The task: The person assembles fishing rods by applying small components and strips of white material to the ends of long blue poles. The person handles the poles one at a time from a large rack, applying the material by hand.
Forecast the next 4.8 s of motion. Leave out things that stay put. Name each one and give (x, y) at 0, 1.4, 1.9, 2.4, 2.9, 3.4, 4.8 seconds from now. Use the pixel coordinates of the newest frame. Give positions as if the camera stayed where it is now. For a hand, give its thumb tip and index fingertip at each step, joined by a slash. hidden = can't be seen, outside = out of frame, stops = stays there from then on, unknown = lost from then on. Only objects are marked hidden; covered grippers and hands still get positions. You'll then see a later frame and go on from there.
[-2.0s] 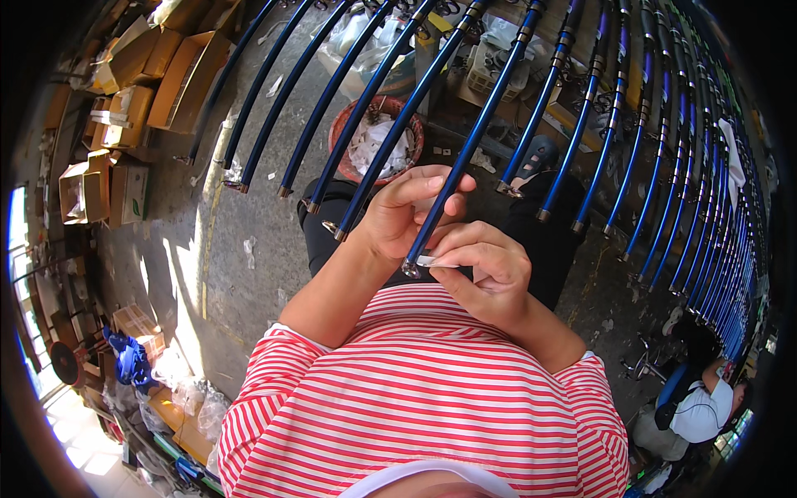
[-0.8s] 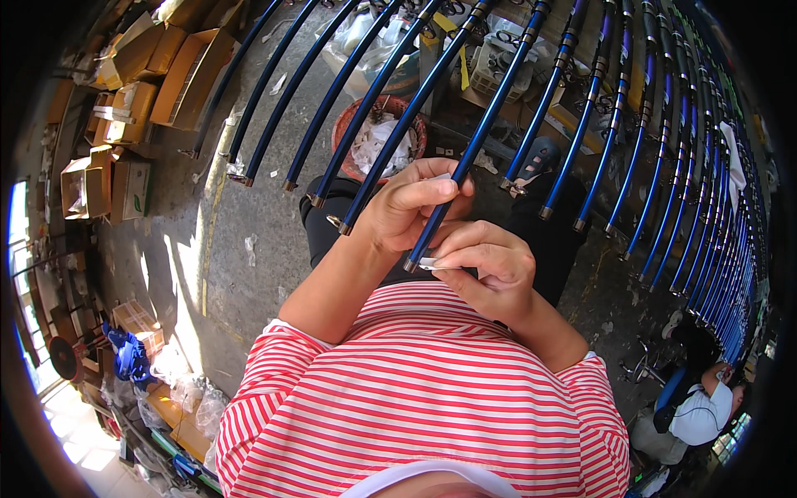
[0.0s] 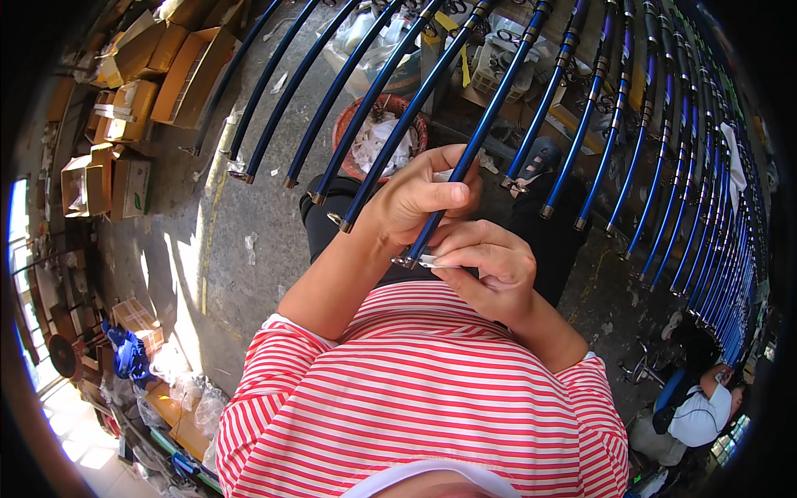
blue fishing rod: (555, 78) (542, 134) (538, 136) (538, 137) (539, 137) (543, 137) (520, 135)
blue fishing rod: (593, 96) (593, 96) (593, 96) (593, 96) (593, 96) (593, 96) (579, 155)
small folded white strip: (430, 260) (479, 258) (473, 263) (472, 266) (471, 268) (472, 264) (513, 277)
small stack of white squares: hidden hidden (476, 192) (479, 192) (482, 194) hidden (512, 202)
left hand: (464, 190)/(459, 184) (476, 192)/(510, 194) (481, 199)/(504, 198) (494, 210)/(499, 204) (498, 221)/(502, 199) (510, 213)/(495, 202) (518, 207)/(547, 209)
right hand: (438, 267)/(440, 262) (482, 266)/(492, 261) (478, 269)/(486, 265) (477, 272)/(484, 266) (480, 273)/(484, 266) (480, 268)/(486, 262) (513, 279)/(522, 276)

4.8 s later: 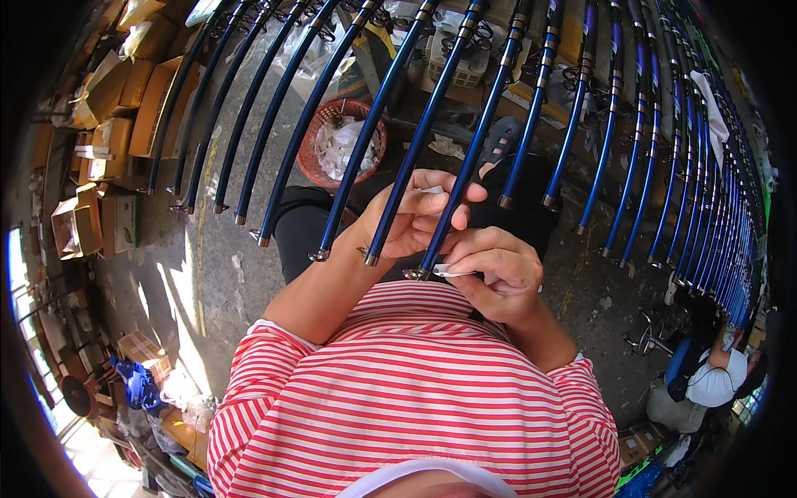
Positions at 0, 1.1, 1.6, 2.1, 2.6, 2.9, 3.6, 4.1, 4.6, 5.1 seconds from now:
small folded white strip: (445, 270) (441, 276) (442, 274) (491, 226) hidden hidden hidden hidden hidden hidden
small folded white strip: hidden hidden hidden hidden hidden hidden hidden (468, 263) (491, 224) (523, 258)
small stack of white squares: (431, 190) (434, 193) hidden hidden hidden hidden (453, 250) (462, 260) hidden hidden
left hand: (437, 195)/(475, 192) (444, 210)/(462, 206) (461, 214)/(445, 205) (421, 185)/(420, 217) (371, 201)/(379, 218) (380, 202)/(402, 213) (443, 212)/(464, 225) (459, 231)/(476, 241) (485, 217)/(484, 222) (513, 262)/(514, 258)
right hand: (448, 272)/(453, 268) (446, 277)/(447, 271) (447, 276)/(449, 271) (476, 235)/(478, 228) (378, 218)/(375, 201) (380, 244)/(374, 223) (459, 252)/(452, 242) (480, 262)/(478, 257) (496, 225)/(491, 218) (531, 262)/(533, 254)

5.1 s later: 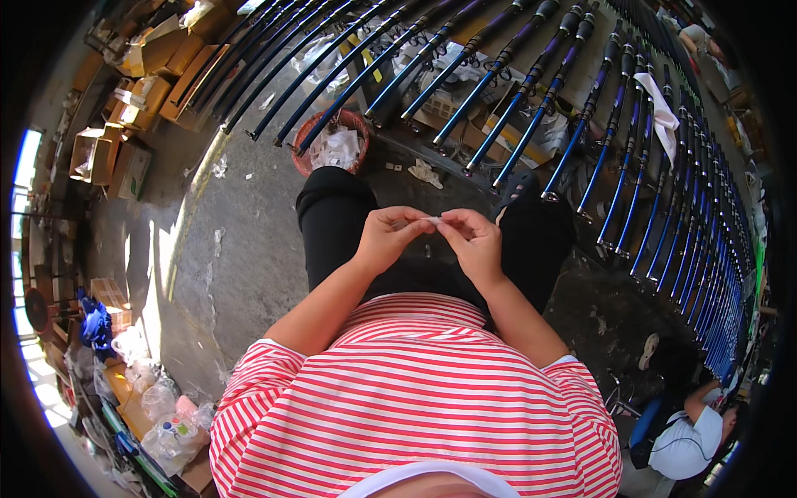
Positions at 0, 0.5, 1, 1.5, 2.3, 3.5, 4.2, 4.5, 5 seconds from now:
blue fishing rod: (427, 49) (427, 49) (427, 49) (414, 63) (396, 80) (390, 78) (397, 81) (395, 88) (395, 88)
blue fishing rod: (466, 51) (466, 51) (466, 51) (466, 51) (466, 51) (466, 51) (466, 51) (460, 60) (438, 84)
small folded white strip: (433, 220) (433, 220) (434, 203) (403, 183) (352, 186) (349, 192) (353, 185) (412, 190) (412, 196)
left hand: (423, 223)/(426, 220) (421, 229)/(424, 222) (411, 166)/(420, 165) (388, 95)/(412, 96) (362, 138)/(392, 133) (355, 134)/(381, 146) (355, 122)/(384, 150) (411, 100)/(438, 117) (396, 142)/(429, 144)
right hand: (441, 226)/(444, 219) (437, 232)/(439, 225) (433, 214)/(437, 210) (402, 196)/(406, 185) (358, 197)/(362, 186) (355, 201)/(359, 190) (361, 195)/(363, 185) (413, 200)/(416, 192) (410, 206)/(418, 199)

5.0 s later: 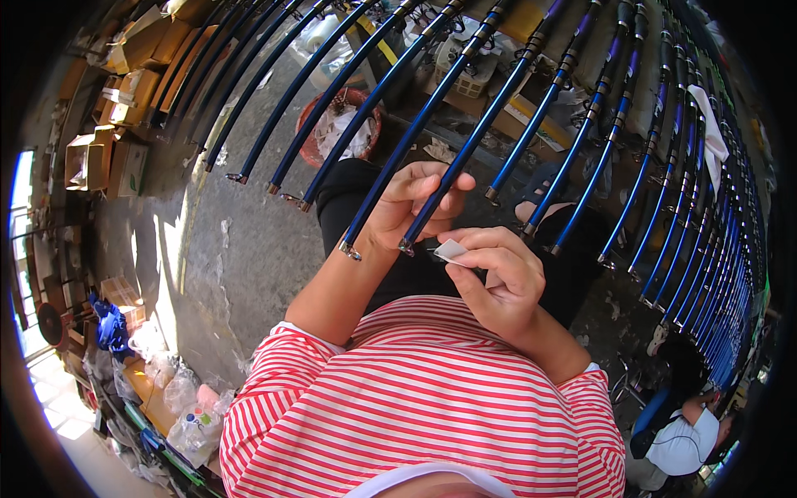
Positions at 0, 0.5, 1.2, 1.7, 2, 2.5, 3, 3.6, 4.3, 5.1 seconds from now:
blue fishing rod: (550, 92) (550, 92) (550, 92) (550, 92) (550, 92) (550, 92) (554, 103) (556, 118) (541, 131) (543, 128)
small folded white strip: (451, 251) (423, 256) (422, 261) (423, 261) (423, 260) (421, 256) (498, 272) (499, 272) (489, 249) (508, 260)
left hand: (430, 177)/(471, 179) (422, 196)/(463, 195) (430, 205)/(461, 203) (441, 208)/(436, 200) (442, 215)/(437, 196) (443, 201)/(450, 203) (493, 119)/(529, 150) (489, 154)/(513, 166) (479, 261)/(483, 250) (485, 219)/(494, 219)
right hand: (449, 262)/(459, 259) (427, 269)/(438, 263) (427, 271)/(434, 263) (428, 272)/(437, 264) (427, 270)/(437, 262) (427, 265)/(435, 258) (492, 281)/(506, 275) (501, 280)/(516, 281) (492, 261)/(505, 261) (500, 271)/(513, 265)

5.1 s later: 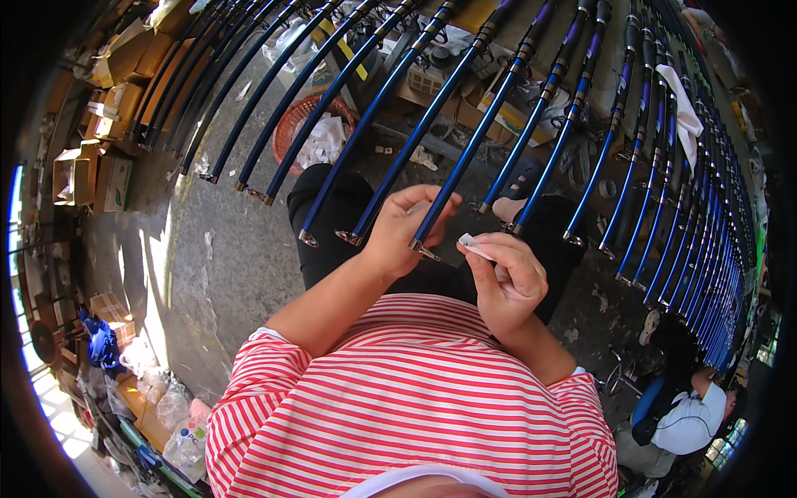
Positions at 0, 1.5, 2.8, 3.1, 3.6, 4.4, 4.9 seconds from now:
blue fishing rod: (492, 110) (484, 126) (487, 131) stops
blue fishing rod: (545, 96) (545, 96) (543, 109) (533, 132) (527, 140) stops
small folded white strip: (471, 244) (422, 264) (499, 259) (479, 261) (457, 269) stops
left hand: (446, 206)/(457, 206) (435, 193)/(469, 192) (490, 138)/(513, 160) (472, 182)/(499, 191) (462, 201)/(494, 206) (469, 205)/(492, 211) (478, 214)/(472, 213)
right hand: (464, 256)/(475, 248) (427, 271)/(434, 264) (495, 265)/(502, 261) (480, 267)/(490, 263) (461, 276)/(470, 270) (456, 279)/(465, 274) (457, 278)/(463, 271)

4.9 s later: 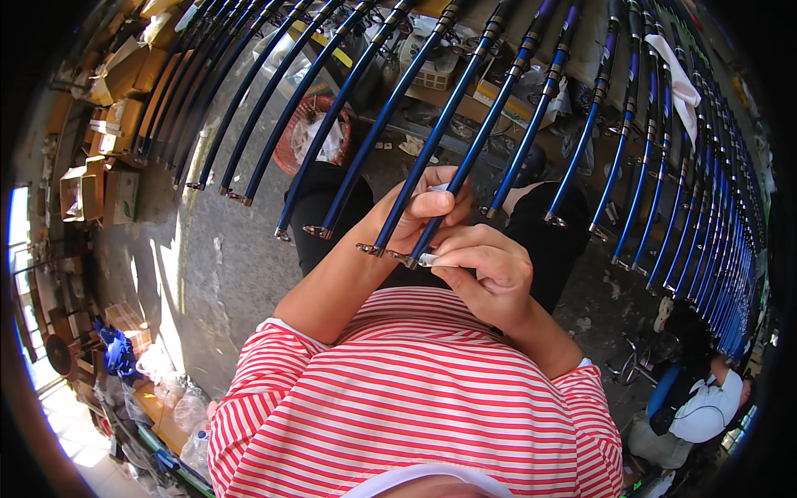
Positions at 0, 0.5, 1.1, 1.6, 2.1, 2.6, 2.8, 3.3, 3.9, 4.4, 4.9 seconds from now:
blue fishing rod: (544, 100) (545, 110) (543, 139) (538, 139) (533, 138) (531, 137) (532, 137) (530, 135) (522, 114) stops
small folded white strip: (428, 259) (500, 254) (477, 259) (469, 265) (463, 267) (463, 265) (463, 265) (468, 260) (446, 207) hidden hidden
small stack of white squares: (438, 188) (467, 189) hidden hidden (466, 200) (467, 200) (470, 200) hidden hidden hidden hidden
left hand: (446, 200)/(448, 200) (469, 153)/(492, 170) (468, 200)/(503, 200) (465, 203)/(500, 204) (465, 204)/(488, 207) (470, 209)/(494, 211) (476, 211)/(488, 216) (478, 193)/(477, 213) (444, 214)/(445, 225) (372, 162)/(393, 170) (426, 189)/(471, 206)
right hand: (435, 267)/(439, 260) (494, 261)/(505, 256) (481, 267)/(490, 260) (473, 271)/(480, 266) (471, 271)/(475, 265) (467, 274)/(474, 268) (466, 274)/(474, 267) (473, 270)/(480, 261) (464, 229)/(462, 215) (442, 228)/(440, 217) (444, 249)/(440, 234)

